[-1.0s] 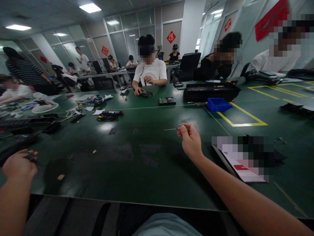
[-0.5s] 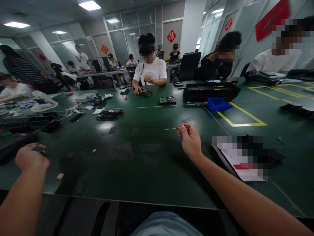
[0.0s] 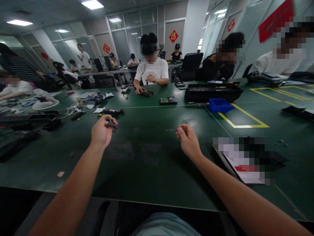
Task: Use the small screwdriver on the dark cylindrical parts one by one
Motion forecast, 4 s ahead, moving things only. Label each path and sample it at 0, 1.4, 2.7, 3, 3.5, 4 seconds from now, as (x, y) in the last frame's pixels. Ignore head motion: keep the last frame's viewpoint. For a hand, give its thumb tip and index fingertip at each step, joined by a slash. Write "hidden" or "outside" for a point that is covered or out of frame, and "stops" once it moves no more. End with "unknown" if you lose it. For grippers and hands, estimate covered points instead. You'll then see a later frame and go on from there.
dark cylindrical part: (110, 123) (157, 137) (159, 135) (159, 136) (154, 130) (153, 130)
left hand: (110, 123)/(110, 120) (161, 140)/(163, 133) (162, 139)/(164, 132) (161, 140)/(164, 133) (159, 133)/(158, 126) (158, 130)/(159, 132)
right hand: (179, 128)/(177, 127) (175, 129)/(176, 135) (184, 125)/(181, 129) (180, 127)/(177, 130) stops

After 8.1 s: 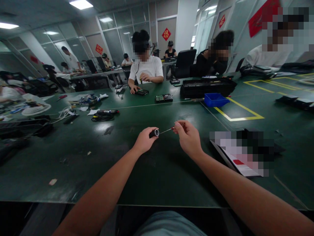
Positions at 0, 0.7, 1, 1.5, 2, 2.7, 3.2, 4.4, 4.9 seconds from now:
dark cylindrical part: (154, 133) (155, 133) (155, 134) (154, 133) (155, 133) (155, 134) (155, 133) (149, 126) (154, 134)
left hand: (157, 137)/(159, 129) (158, 136)/(160, 128) (157, 136)/(160, 129) (157, 137)/(160, 129) (158, 137)/(160, 129) (158, 137)/(160, 129) (158, 137)/(160, 129) (154, 129)/(153, 120) (156, 134)/(159, 133)
right hand: (176, 123)/(173, 125) (172, 124)/(175, 132) (170, 126)/(176, 136) (173, 125)/(169, 129) (173, 126)/(172, 125) (178, 123)/(175, 126) stops

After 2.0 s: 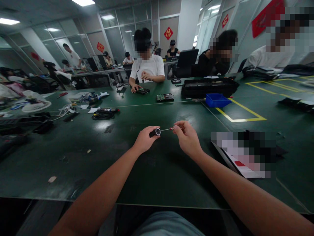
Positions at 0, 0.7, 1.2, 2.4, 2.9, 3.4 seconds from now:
dark cylindrical part: (155, 132) (156, 133) (155, 133) (150, 125) (154, 133) (151, 131)
left hand: (158, 136)/(160, 128) (159, 136)/(161, 128) (159, 137)/(161, 128) (155, 128)/(154, 119) (157, 133)/(159, 132) (156, 131)/(158, 133)

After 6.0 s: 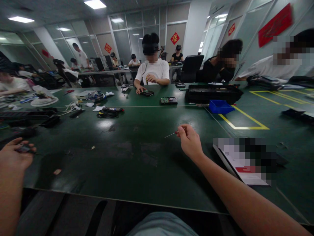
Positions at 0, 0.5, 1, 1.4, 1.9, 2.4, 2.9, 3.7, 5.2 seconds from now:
dark cylindrical part: hidden (38, 141) (106, 125) (157, 130) (158, 136) stops
right hand: (179, 127)/(177, 130) (179, 127)/(177, 130) (179, 127)/(177, 130) (177, 129)/(175, 130) (180, 127)/(177, 129) (181, 127)/(178, 127) (176, 127)/(183, 140) (174, 129)/(172, 133) (178, 127)/(177, 129)

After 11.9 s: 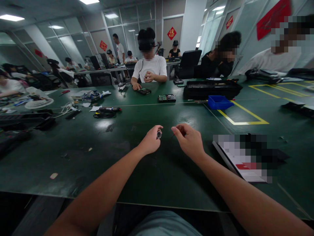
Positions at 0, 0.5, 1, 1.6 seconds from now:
right hand: (173, 128)/(174, 131) (176, 127)/(174, 125) (175, 125)/(176, 129) (175, 125)/(180, 135)

